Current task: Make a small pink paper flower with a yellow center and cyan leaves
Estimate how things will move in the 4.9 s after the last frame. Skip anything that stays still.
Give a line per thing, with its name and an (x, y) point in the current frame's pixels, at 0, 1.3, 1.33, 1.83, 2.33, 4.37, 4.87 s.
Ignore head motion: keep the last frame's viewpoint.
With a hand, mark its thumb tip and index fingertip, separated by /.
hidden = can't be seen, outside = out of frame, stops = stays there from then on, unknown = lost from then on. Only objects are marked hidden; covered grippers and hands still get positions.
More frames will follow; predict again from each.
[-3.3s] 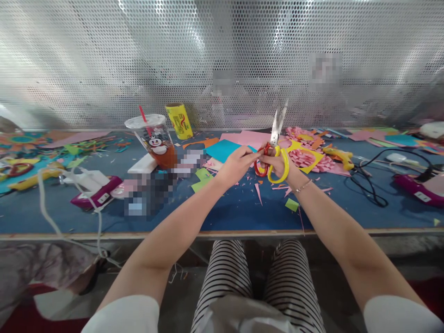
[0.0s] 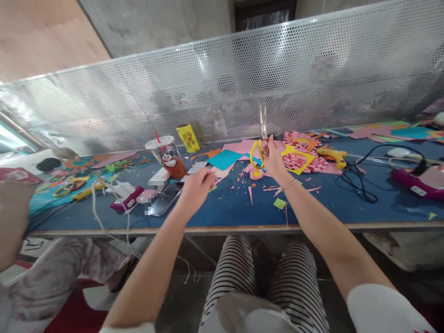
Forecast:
scissors with yellow and red handles: (262, 143) (251, 150) (251, 150) (252, 151) (251, 153) (281, 148) (266, 158)
left hand: (215, 176)/(213, 187) (257, 169)/(246, 168) (257, 169)/(247, 168) (257, 184)/(256, 178) (258, 185)/(259, 184) (244, 166)/(244, 160) (248, 172)/(249, 172)
right hand: (263, 152)/(267, 132) (249, 166)/(249, 158) (249, 166)/(249, 159) (250, 165)/(248, 156) (248, 166)/(246, 156) (275, 145)/(277, 147) (266, 161)/(267, 157)

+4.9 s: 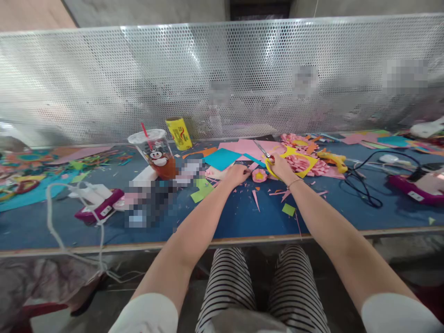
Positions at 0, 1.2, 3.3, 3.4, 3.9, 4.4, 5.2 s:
cyan paper strip: (253, 160) (252, 150) (229, 139) (230, 138) (250, 145) (250, 147) (246, 155)
left hand: (250, 174)/(250, 174) (244, 159)/(244, 163) (228, 152)/(225, 153) (229, 151)/(226, 153) (241, 157)/(238, 157) (241, 157)/(240, 156) (243, 160)/(243, 156)

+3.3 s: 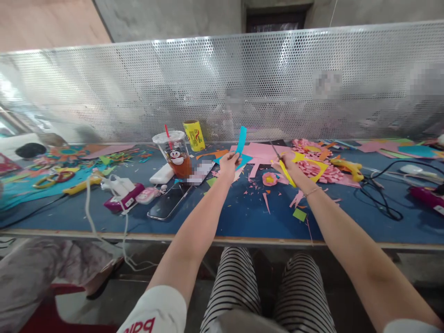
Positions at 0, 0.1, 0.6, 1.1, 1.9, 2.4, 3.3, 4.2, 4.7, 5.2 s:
scissors with yellow and red handles: hidden (275, 167) (273, 168) (273, 168) (276, 165) (275, 166) hidden (293, 176) stops
cyan paper strip: (241, 142) (243, 141) (262, 148) (262, 150) (258, 158) (258, 159) (257, 159) hidden hidden hidden
left hand: (240, 153)/(237, 155) (241, 153)/(239, 155) (252, 159)/(250, 159) (253, 159)/(251, 158) (255, 162)/(255, 158) (254, 163)/(254, 159) (253, 164)/(251, 162) (249, 170)/(250, 167) (249, 173)/(248, 169) (251, 176)/(248, 173)

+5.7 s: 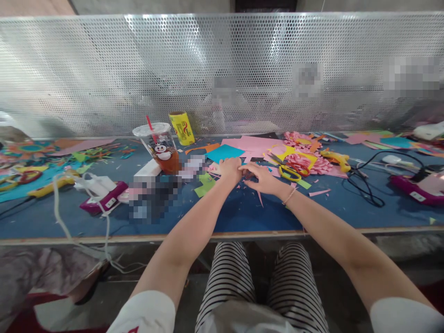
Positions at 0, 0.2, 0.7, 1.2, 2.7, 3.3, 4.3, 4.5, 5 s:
yellow hot glue gun: (337, 157) (337, 157) (337, 157) (337, 157) (327, 134) (287, 147) (286, 146) (286, 146) (292, 158)
left hand: (241, 170)/(239, 169) (241, 168)/(239, 168) (242, 173)/(240, 172) (239, 169)/(240, 169) (253, 165)/(251, 166) (256, 167)/(255, 169) (254, 164)/(253, 166) (255, 163)/(253, 165) (256, 160)/(249, 161)
right hand: (247, 183)/(238, 172) (247, 182)/(237, 172) (247, 186)/(240, 181) (243, 183)/(237, 169) (326, 148)/(332, 141) (287, 156)/(290, 148) (289, 155)/(290, 150) (285, 156)/(291, 149) (288, 163)/(297, 157)

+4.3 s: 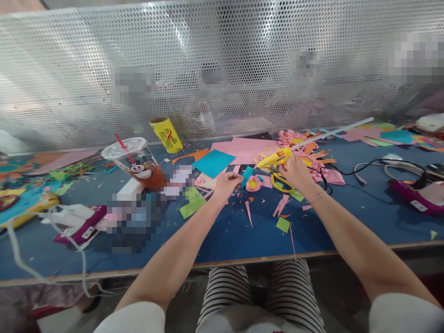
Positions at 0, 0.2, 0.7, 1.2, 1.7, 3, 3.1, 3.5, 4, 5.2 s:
yellow hot glue gun: (277, 157) (278, 157) (285, 168) (292, 171) stops
left hand: (243, 179)/(242, 180) (245, 178)/(242, 180) (244, 176)/(238, 176) (250, 178)/(243, 179) (248, 177)/(243, 174) (252, 180)/(252, 179) (252, 180)/(252, 179) (250, 181)/(251, 179) (250, 180)/(251, 179) (255, 181)/(252, 181)
right hand: (282, 165)/(283, 159) (278, 166)/(283, 158) (282, 171)/(291, 164) (256, 184)/(251, 184) (255, 186)/(253, 188) (257, 175)/(259, 177) (257, 175)/(259, 176) (256, 175)/(258, 177) (254, 175)/(258, 178) (254, 177)/(260, 180)

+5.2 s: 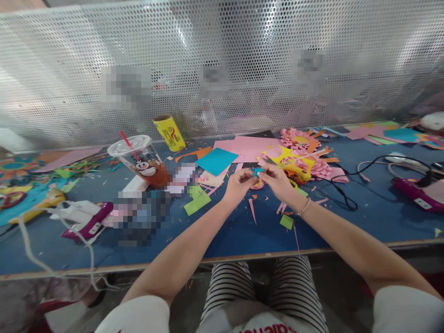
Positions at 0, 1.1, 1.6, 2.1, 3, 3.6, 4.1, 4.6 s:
yellow hot glue gun: (296, 168) (296, 168) (292, 165) (289, 159) (281, 153) (281, 153) (284, 152) hidden
cyan paper strip: (257, 172) (257, 170) (250, 168) (250, 169) (255, 172) (254, 171) (252, 169) (254, 162)
left hand: (259, 178)/(255, 178) (256, 176)/(252, 176) (248, 171)/(246, 174) (248, 172)/(246, 175) (255, 177)/(252, 180) (254, 176)/(251, 179) (251, 174)/(249, 176) (256, 178)/(256, 168)
right hand: (258, 174)/(263, 177) (258, 173)/(258, 173) (291, 170)/(298, 167) (291, 164)/(296, 163) (280, 163)/(286, 159) (281, 163)/(286, 159) (286, 161)/(291, 154) unknown

